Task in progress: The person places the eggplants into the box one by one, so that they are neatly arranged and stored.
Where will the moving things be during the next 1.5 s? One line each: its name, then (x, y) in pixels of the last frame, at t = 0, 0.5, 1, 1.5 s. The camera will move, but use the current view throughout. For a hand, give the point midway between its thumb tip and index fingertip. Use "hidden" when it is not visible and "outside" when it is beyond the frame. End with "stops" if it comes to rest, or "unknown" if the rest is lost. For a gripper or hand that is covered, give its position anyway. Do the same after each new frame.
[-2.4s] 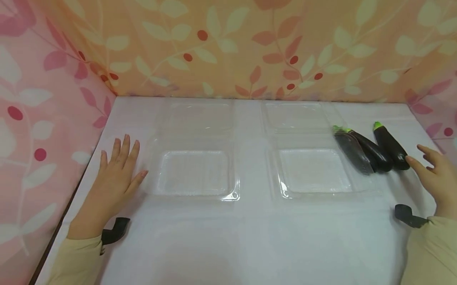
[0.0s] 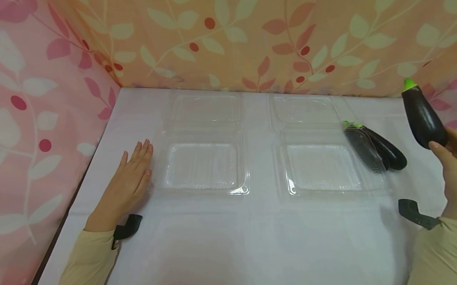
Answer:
dark purple eggplant with green stem: (423, 116) (405, 108) (385, 108) (360, 113)
right hand: (444, 134) (430, 126) (409, 127) (384, 133)

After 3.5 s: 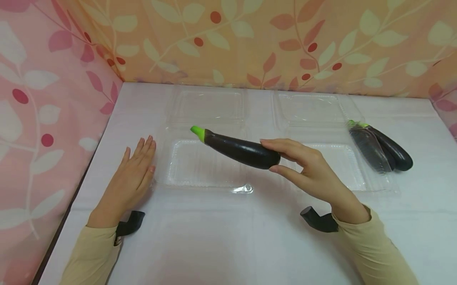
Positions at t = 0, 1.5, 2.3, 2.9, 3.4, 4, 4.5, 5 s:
dark purple eggplant with green stem: (237, 150) (205, 167) (202, 175) (202, 176) (202, 176) (207, 163) (208, 155) (209, 158)
right hand: (268, 160) (226, 170) (219, 174) (219, 176) (220, 177) (221, 173) (224, 171) (239, 168)

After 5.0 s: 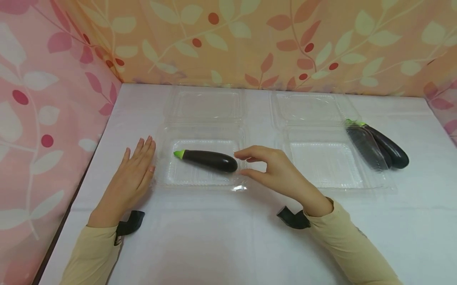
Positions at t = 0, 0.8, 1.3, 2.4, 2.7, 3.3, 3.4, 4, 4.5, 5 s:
right hand: (237, 166) (279, 157) (302, 153) (337, 148) (348, 145) (367, 141) (371, 140) (386, 137) (396, 135) (406, 136)

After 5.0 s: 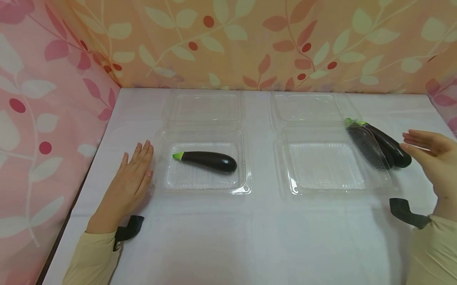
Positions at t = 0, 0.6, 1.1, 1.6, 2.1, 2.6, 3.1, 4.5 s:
right hand: (408, 134) (413, 141) (415, 146) (412, 148) (402, 151) (404, 152) (404, 153) (411, 149)

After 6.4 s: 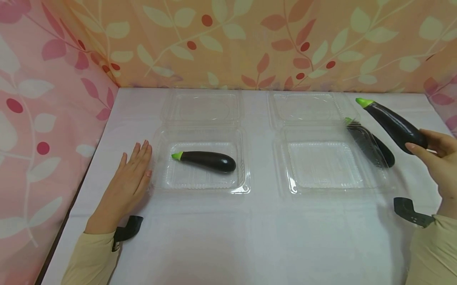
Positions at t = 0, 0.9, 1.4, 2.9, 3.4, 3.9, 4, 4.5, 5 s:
dark purple eggplant with green stem: (393, 123) (387, 121) (378, 123) (354, 126) (343, 127) (337, 130) (336, 130) (331, 131) (326, 133)
right hand: (418, 139) (413, 133) (404, 132) (376, 136) (365, 138) (360, 139) (359, 139) (356, 140) (350, 143)

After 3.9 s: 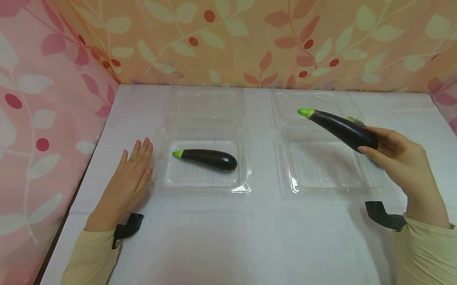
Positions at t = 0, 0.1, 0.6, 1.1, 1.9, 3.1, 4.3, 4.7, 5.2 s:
dark purple eggplant with green stem: (341, 129) (339, 129) (334, 131) (329, 133) (321, 136) (277, 141) (242, 154) (232, 161) (219, 169)
right hand: (364, 139) (363, 139) (359, 140) (353, 142) (349, 147) (304, 149) (267, 158) (256, 164) (242, 170)

